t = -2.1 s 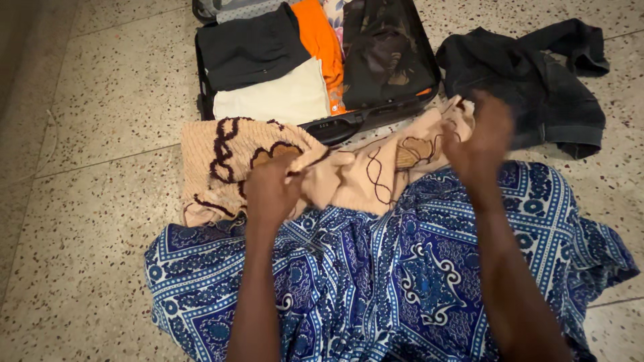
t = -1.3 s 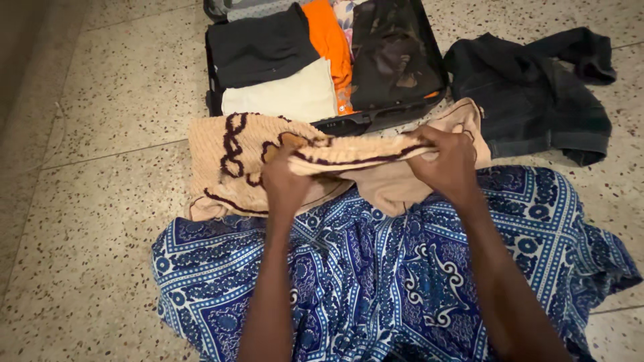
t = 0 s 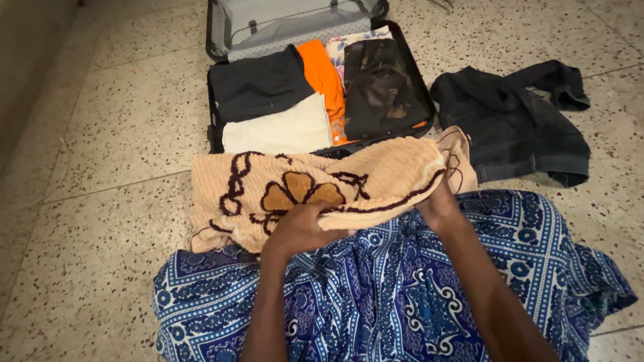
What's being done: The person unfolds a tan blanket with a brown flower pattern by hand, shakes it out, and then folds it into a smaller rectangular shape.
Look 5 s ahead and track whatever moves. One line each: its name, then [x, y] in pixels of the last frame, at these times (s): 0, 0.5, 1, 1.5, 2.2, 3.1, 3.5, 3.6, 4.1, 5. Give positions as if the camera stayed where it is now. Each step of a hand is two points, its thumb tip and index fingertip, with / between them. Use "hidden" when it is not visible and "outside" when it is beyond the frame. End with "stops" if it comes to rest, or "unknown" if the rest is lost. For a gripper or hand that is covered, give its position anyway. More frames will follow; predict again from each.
tan blanket with brown flower pattern: [320, 188] [322, 188] [322, 195] [331, 201] [328, 210] [331, 205] [341, 196] [337, 201] [331, 193] [321, 158]
left hand: [353, 237]/[335, 208] [369, 210]/[358, 189] [382, 243]/[377, 219] [316, 161]/[321, 166] [309, 182]/[299, 173] [318, 157]/[321, 156] [362, 221]/[346, 197] [344, 224]/[325, 197] [240, 151]/[223, 168] [230, 160]/[203, 177]
right hand: [432, 160]/[411, 155] [418, 165]/[392, 159] [406, 157]/[366, 166] [422, 162]/[395, 156] [397, 176]/[383, 179] [407, 173]/[424, 149] [393, 189]/[391, 178] [414, 184]/[412, 169] [405, 203]/[412, 167] [401, 155]/[419, 130]

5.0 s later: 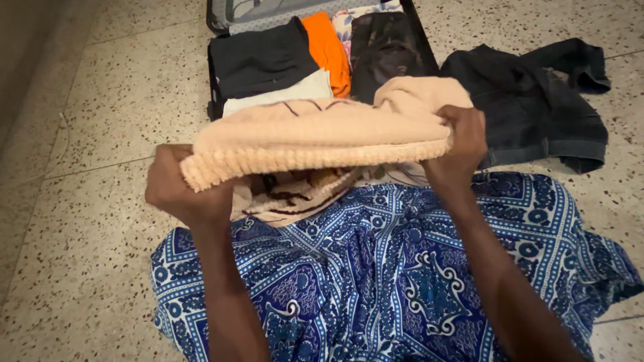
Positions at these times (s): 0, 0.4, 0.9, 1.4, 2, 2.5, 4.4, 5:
tan blanket with brown flower pattern: [324, 143] [341, 186] [331, 189] [348, 173] [329, 154] [327, 156] [397, 128] [377, 160]
left hand: [229, 143]/[202, 160] [264, 198]/[257, 181] [305, 225]/[290, 173] [363, 183]/[360, 176] [293, 125]/[285, 119] [293, 128]/[293, 123] [244, 133]/[261, 122] [339, 187]/[316, 177]
right hand: [407, 142]/[427, 117] [425, 194]/[421, 182] [436, 183]/[415, 164] [419, 150]/[417, 144] [392, 194]/[392, 180] [357, 198]/[359, 190] unknown

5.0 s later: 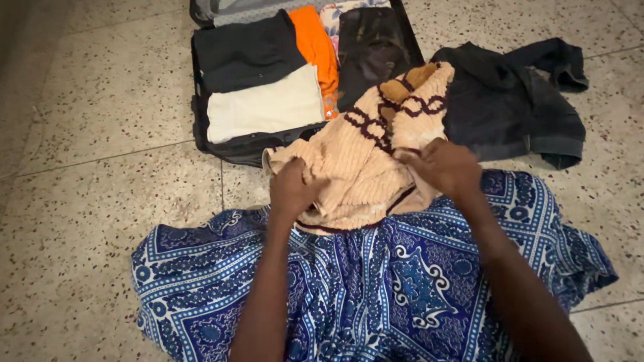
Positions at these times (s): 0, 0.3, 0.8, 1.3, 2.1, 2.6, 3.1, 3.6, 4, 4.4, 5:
tan blanket with brown flower pattern: [367, 156] [357, 155] [336, 133] [348, 158] [347, 132] [347, 160] [358, 169] [347, 143] [375, 173] [360, 181] [347, 164]
left hand: [329, 183]/[306, 173] [301, 151]/[290, 155] [147, 135]/[164, 107] [308, 177]/[300, 177] [237, 138]/[200, 117] [300, 147]/[307, 141] [349, 183]/[337, 174] [176, 126]/[208, 93] [353, 178]/[348, 167] [336, 155]/[334, 158] [331, 159]/[333, 168]
right hand: [405, 153]/[429, 152] [411, 142]/[417, 137] [472, 68]/[452, 61] [396, 152]/[408, 143] [475, 89]/[477, 73] [463, 104]/[423, 95] [399, 177]/[425, 181] [487, 112]/[465, 91] [493, 100]/[450, 87] [385, 180]/[383, 160] [392, 160]/[402, 167]

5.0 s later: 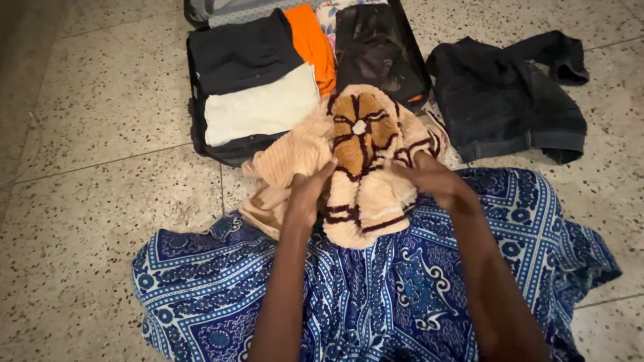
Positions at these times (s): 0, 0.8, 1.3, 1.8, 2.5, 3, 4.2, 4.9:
tan blanket with brown flower pattern: [350, 166] [354, 157] [358, 152] [355, 157] [353, 173] [339, 173] [339, 137] [347, 154]
left hand: [334, 162]/[335, 170] [297, 152]/[308, 146] [239, 146]/[266, 134] [249, 149]/[269, 138] [219, 154]/[227, 147] [223, 160]/[232, 139] [190, 134]/[174, 130] [191, 145]/[204, 135]
right hand: [395, 162]/[406, 168] [439, 136]/[430, 129] [482, 122]/[463, 116] [478, 129]/[493, 104] [496, 115]/[473, 110] [455, 145]/[442, 143] [502, 68]/[513, 50] [510, 88]/[511, 73]

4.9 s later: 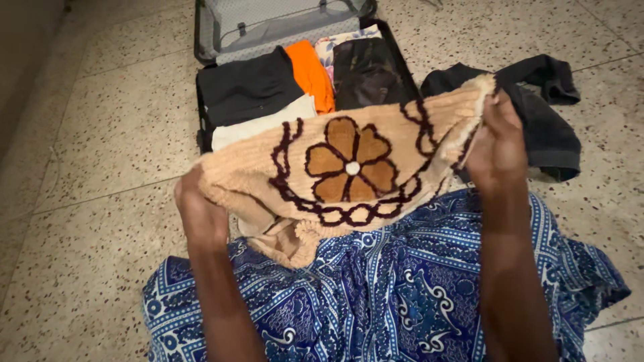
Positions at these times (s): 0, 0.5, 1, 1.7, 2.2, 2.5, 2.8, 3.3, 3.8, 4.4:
tan blanket with brown flower pattern: [340, 173] [337, 186] [336, 190] [338, 184] [337, 187] [326, 186] [337, 189] [338, 187] [334, 188] [314, 188]
left hand: [196, 170]/[208, 161] [240, 183]/[242, 185] [240, 181]/[247, 182] [247, 187]/[248, 176] [246, 183]/[236, 169] [186, 192]/[195, 164] [217, 186]/[212, 168] [205, 183]/[204, 190] [152, 180]/[164, 200] [165, 183]/[162, 180]
right hand: [484, 108]/[485, 94] [443, 133]/[430, 143] [440, 141]/[429, 140] [467, 140]/[454, 124] [450, 147]/[446, 136] [497, 127]/[471, 125] [480, 130]/[468, 134] [490, 137]/[482, 116] [501, 120]/[491, 116] [453, 132]/[454, 120]

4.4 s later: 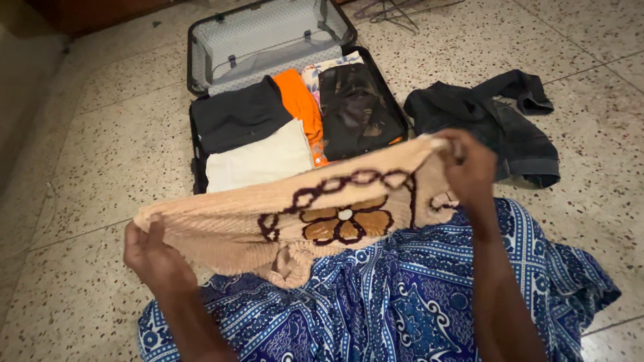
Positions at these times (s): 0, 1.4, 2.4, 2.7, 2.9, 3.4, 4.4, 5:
tan blanket with brown flower pattern: [307, 211] [339, 220] [347, 211] [339, 216] [331, 217] [311, 218] [333, 214] [328, 220]
left hand: [159, 215]/[156, 212] [241, 235]/[249, 224] [243, 213]/[247, 220] [231, 203]/[232, 207] [235, 198]/[238, 193] [193, 194]/[201, 201] [339, 210]/[326, 197] [312, 198]/[297, 204]
right hand: [439, 150]/[439, 138] [430, 180]/[436, 180] [449, 140]/[440, 145] [448, 154]/[462, 158] [396, 170]/[404, 147] [368, 203]/[372, 186] [380, 203]/[372, 180] [392, 170]/[391, 164]

